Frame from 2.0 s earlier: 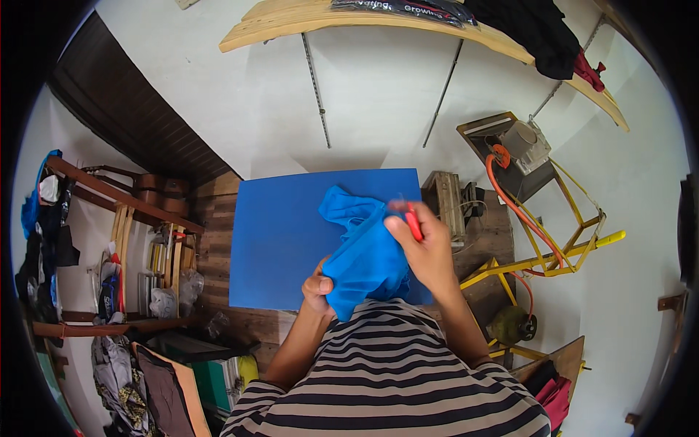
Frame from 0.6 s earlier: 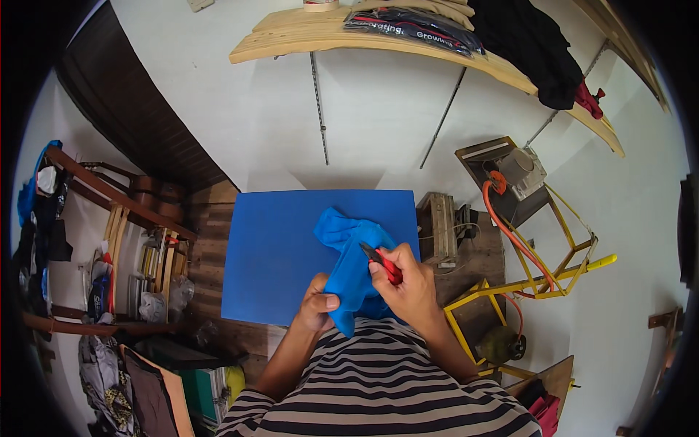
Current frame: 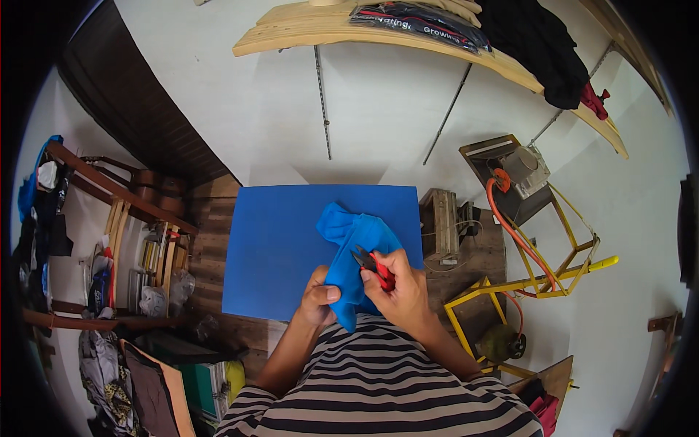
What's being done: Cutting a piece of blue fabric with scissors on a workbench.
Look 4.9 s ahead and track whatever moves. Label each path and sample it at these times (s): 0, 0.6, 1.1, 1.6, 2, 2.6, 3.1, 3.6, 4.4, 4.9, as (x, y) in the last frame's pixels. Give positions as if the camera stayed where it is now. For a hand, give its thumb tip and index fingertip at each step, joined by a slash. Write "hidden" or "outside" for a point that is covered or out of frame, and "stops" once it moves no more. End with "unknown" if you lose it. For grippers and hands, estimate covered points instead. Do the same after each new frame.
blue fabric garment: (354, 260) (360, 262) (374, 267) (360, 268) (354, 268) (353, 267) (353, 265) (353, 263) (352, 266) (349, 259)
red-handled thread snips: (375, 267) (398, 266) (434, 215) (408, 205) (388, 248) (384, 257) (380, 270) (373, 280) (390, 268) (375, 271)
left hand: (319, 295)/(348, 278) (339, 288)/(347, 294) (351, 305)/(348, 310) (310, 291)/(339, 261) (316, 286)/(347, 256) (323, 289)/(353, 261) (331, 285)/(352, 267) (331, 287)/(347, 281) (329, 275)/(342, 259) (334, 275)/(355, 254)
right hand: (363, 272)/(380, 265) (379, 268)/(396, 243) (416, 214)/(424, 231) (403, 209)/(404, 212) (381, 249)/(390, 242) (374, 260)/(388, 252) (367, 272)/(383, 261) (361, 285)/(375, 272) (381, 272)/(387, 262) (363, 277)/(376, 264)

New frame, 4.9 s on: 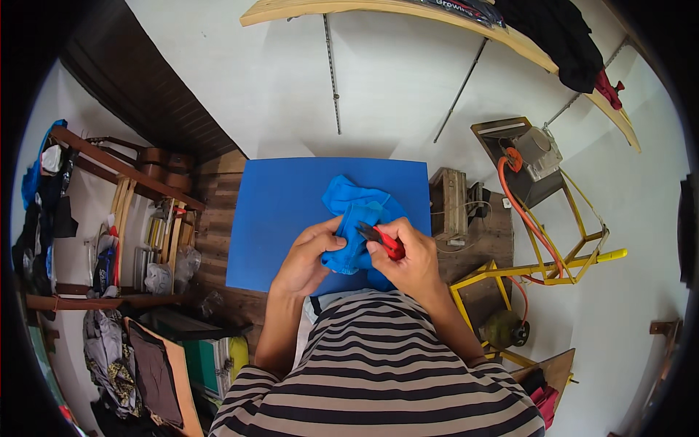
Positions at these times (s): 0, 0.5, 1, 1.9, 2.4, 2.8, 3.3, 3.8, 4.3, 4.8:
blue fabric garment: (356, 226) (364, 219) (367, 218) (368, 227) (385, 235) (399, 235) (391, 247) (379, 252) (378, 256) (384, 258)
red-handled thread snips: (382, 240) (383, 257) (380, 262) (395, 265) (431, 222) (473, 210) (445, 213) (427, 232) (412, 257) (418, 260)
left hand: (339, 242)/(362, 222) (347, 234)/(371, 216) (353, 233)/(376, 212) (359, 235)/(379, 214) (379, 209)/(355, 172) (387, 225)/(384, 224) (393, 265)/(396, 265) (371, 223)/(379, 237) (384, 228)/(381, 249) (401, 219)/(400, 240)
right hand: (370, 246)/(384, 232) (368, 261)/(382, 243) (364, 267)/(380, 248) (371, 271)/(389, 253) (409, 229)/(412, 228) (462, 215)/(448, 213) (423, 221)/(420, 218) (405, 230)/(420, 216) (396, 266)/(419, 262) (403, 267)/(427, 264)

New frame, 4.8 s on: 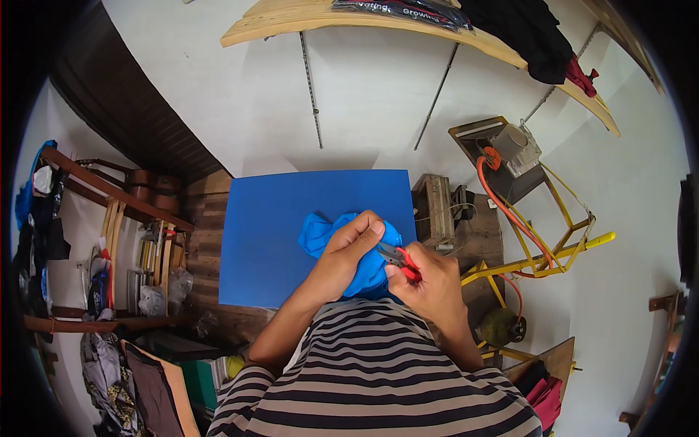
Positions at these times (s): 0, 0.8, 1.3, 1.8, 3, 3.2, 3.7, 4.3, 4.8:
blue fabric garment: (366, 260) (375, 238) (340, 243) (339, 231) (271, 264) (275, 263) (272, 261) (275, 265) (269, 271)
red-handled thread snips: (400, 260) (387, 266) (400, 209) (450, 191) (311, 243) (311, 246) (311, 238) (303, 248) (301, 264)
left hand: (379, 222)/(381, 242) (386, 202)/(386, 221) (355, 194)/(354, 202) (304, 223)/(303, 221) (214, 271)/(290, 241) (220, 271)/(284, 238) (223, 273)/(268, 233) (229, 275)/(255, 231) (219, 292)/(252, 248)
right hand: (386, 268)/(410, 264) (375, 272)/(396, 266) (361, 205)/(378, 207) (390, 172)/(425, 197) (296, 248)/(321, 232) (294, 253)/(318, 238) (295, 244)/(317, 233) (287, 251)/(311, 241) (286, 267)/(309, 258)

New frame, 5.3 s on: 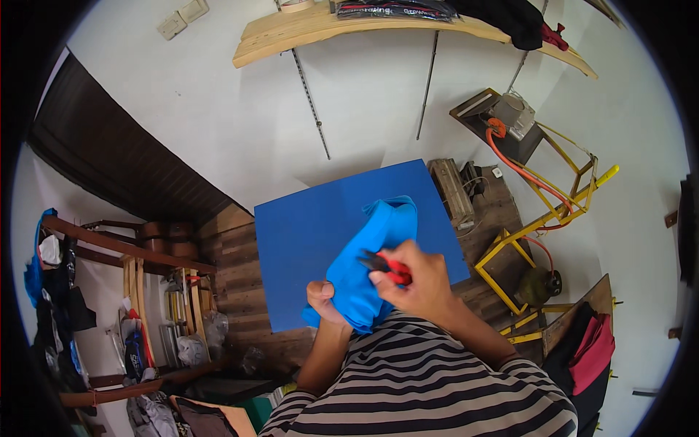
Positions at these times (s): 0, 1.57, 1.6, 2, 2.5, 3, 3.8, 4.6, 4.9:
blue fabric garment: (365, 265) (362, 256) (362, 259) (347, 272) (355, 261) (359, 260) (361, 247) (373, 248) (373, 251)
red-handled thread snips: (387, 267) (415, 180) (414, 183) (390, 233) (389, 235) (394, 241) (375, 258) (434, 197) (431, 193)
left hand: (315, 289)/(347, 246) (301, 304)/(303, 305) (299, 307)/(301, 308) (302, 289)/(315, 259) (305, 296)/(324, 274) (321, 289)/(332, 287) (323, 283)/(343, 269) (343, 263)/(359, 245) (344, 278)/(357, 259)
right hand: (371, 278)/(386, 260) (408, 185)/(410, 188) (410, 187)/(412, 188) (380, 239)/(392, 227) (380, 242)/(394, 228) (384, 249)/(398, 236) (367, 266)/(379, 252) (412, 197)/(416, 202) (413, 191)/(416, 195)

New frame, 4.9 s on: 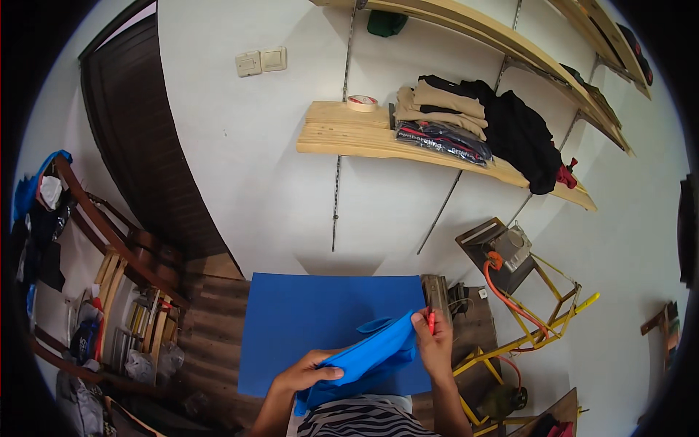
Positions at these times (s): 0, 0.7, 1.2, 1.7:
blue fabric garment: (369, 356) (345, 350) (349, 354) (352, 358)
red-handled thread snips: (430, 319) (381, 334) (377, 343) (370, 353)
left hand: (339, 373)/(351, 359) (314, 342)/(342, 332) (315, 350)/(349, 336) (331, 352)/(358, 338)
right hand: (416, 315)/(417, 318) (373, 336)/(384, 328) (365, 345)/(380, 338) (358, 356)/(374, 352)

